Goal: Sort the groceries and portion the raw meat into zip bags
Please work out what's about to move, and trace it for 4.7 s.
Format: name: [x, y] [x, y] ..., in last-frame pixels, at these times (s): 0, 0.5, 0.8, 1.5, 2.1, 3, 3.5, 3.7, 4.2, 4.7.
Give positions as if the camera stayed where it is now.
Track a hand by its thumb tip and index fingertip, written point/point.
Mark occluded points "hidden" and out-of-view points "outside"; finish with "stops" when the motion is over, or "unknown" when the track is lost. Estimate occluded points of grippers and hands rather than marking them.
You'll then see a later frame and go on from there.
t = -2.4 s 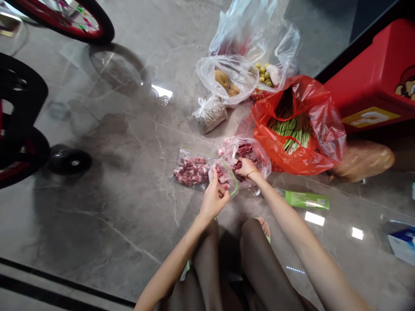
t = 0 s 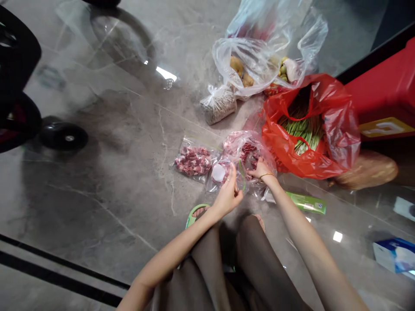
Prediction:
left hand: [240, 192]/[232, 164] [238, 190]/[229, 163] [238, 197]/[235, 169] [223, 198]/[209, 166] [232, 193]/[217, 162] [233, 191]/[217, 159] [231, 193]/[216, 162] [233, 194]/[217, 163] [230, 194]/[217, 163] [233, 194]/[221, 162]
right hand: [248, 171]/[257, 158] [248, 164]/[250, 151] [252, 161]/[251, 156] [219, 187]/[219, 160] [225, 166]/[234, 153] [229, 162]/[231, 158] [243, 161]/[243, 159] [234, 161]/[237, 158] [243, 165]/[245, 164] [241, 170]/[242, 167]

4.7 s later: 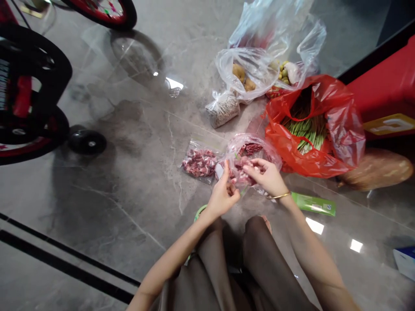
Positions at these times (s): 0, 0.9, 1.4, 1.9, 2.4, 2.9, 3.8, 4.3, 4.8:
left hand: [237, 192]/[226, 161] [246, 197]/[237, 166] [249, 166]/[253, 159] [229, 161]/[228, 163] [225, 158]/[224, 161] [221, 161]/[221, 162] [240, 146]/[240, 148] [240, 149]/[240, 151] [231, 168]/[232, 171]
right hand: [244, 168]/[245, 166] [244, 185]/[237, 163] [255, 195]/[258, 191] [261, 178]/[254, 173] [251, 180]/[252, 171] [247, 186]/[243, 176] [257, 159]/[261, 157] [249, 163]/[253, 162] [245, 197]/[239, 194]

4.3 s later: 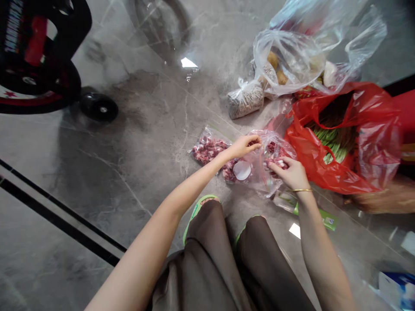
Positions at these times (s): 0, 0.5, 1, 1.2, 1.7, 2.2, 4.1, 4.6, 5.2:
filled zip bag of meat: [209, 149] [209, 149] [209, 149] [209, 149] [209, 149] [209, 149] hidden [215, 140] [215, 139]
zip bag with green seal: [245, 168] [246, 175] [239, 166] [240, 163] [241, 177] [237, 167] [241, 182] [236, 181] [238, 176]
left hand: [261, 146]/[260, 148] [252, 165]/[251, 167] [226, 141]/[224, 144] [232, 135]/[230, 139] [224, 168]/[227, 173] [228, 150]/[226, 150] unknown
right hand: [268, 163]/[270, 163] [256, 196]/[250, 192] [266, 148]/[263, 142] [264, 154]/[267, 150] [265, 175]/[265, 176] [262, 160]/[260, 161] [263, 196]/[259, 199] [259, 198]/[257, 199] [265, 182]/[264, 182]

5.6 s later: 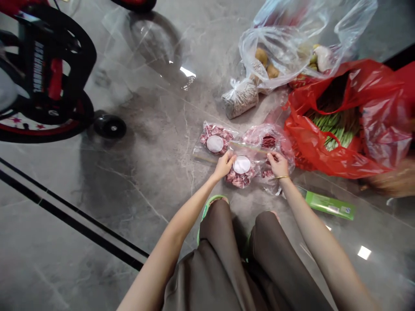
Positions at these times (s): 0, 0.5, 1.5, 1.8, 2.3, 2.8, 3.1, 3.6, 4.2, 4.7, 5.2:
zip bag with green seal: [243, 167] [238, 170] [236, 169] [237, 170] [237, 169] [238, 172] [238, 171] [236, 170] [224, 169] stops
left hand: [235, 157]/[233, 161] [234, 178]/[234, 167] [243, 154]/[244, 146] [253, 154]/[253, 155] [245, 152]/[243, 152] [249, 156]/[246, 156] [238, 151]/[231, 154] [227, 155]/[220, 158] [219, 154]/[213, 152] [231, 148]/[231, 145] [299, 192]/[296, 184]
right hand: [267, 153]/[267, 155] [258, 156]/[259, 159] [259, 159]/[260, 161] [259, 158]/[256, 160] [259, 155]/[254, 157] [251, 158]/[250, 162] [254, 157]/[248, 158] [258, 158]/[253, 157] [277, 160]/[271, 151] [341, 184]/[336, 173] [341, 209]/[346, 200]

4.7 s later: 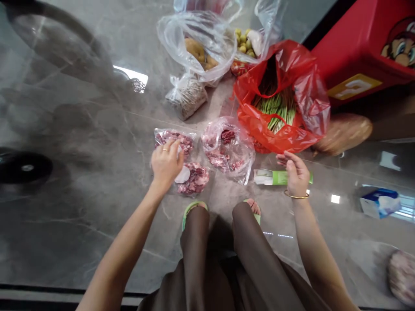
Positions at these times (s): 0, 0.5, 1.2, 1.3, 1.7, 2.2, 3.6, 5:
zip bag with green seal: hidden hidden [268, 174] [268, 174] [265, 173] [179, 152] [213, 159] [204, 159]
green pack of zip bags: [281, 177] [281, 177] [295, 172] [295, 172] [295, 170] [292, 174] stops
left hand: [186, 154]/[186, 150] [264, 176]/[261, 169] [268, 178]/[265, 179] [268, 178]/[263, 180] [255, 179]/[259, 180] [143, 176]/[145, 170] [221, 171]/[213, 183] [182, 158]/[180, 171]
right hand: [288, 162]/[284, 153] [296, 182]/[299, 173] [283, 170]/[286, 162] [282, 169]/[286, 161] [283, 166]/[287, 158] [258, 173]/[254, 167] [220, 167]/[219, 172] [224, 166]/[229, 174]

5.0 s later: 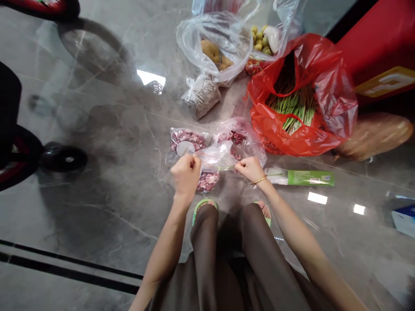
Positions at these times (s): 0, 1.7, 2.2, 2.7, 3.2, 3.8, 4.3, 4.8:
zip bag with green seal: [216, 158] [192, 144] [205, 140] [203, 144] [198, 146] [214, 154] [204, 159] [207, 162]
handful of raw meat pieces: hidden hidden hidden hidden [240, 147] [260, 152] [227, 155] [219, 158]
left hand: [195, 157]/[193, 169] [195, 161]/[193, 136] [213, 162]/[216, 142] [212, 165]/[209, 143] [209, 166]/[206, 142] [229, 172]/[229, 147] [222, 172]/[208, 147] [221, 174]/[207, 147]
right hand: [235, 166]/[239, 175] [220, 147]/[230, 134] [223, 144]/[227, 140] [228, 150]/[229, 142] [238, 151]/[237, 138] [262, 154]/[260, 150] [230, 159]/[227, 142] [217, 164]/[213, 151]

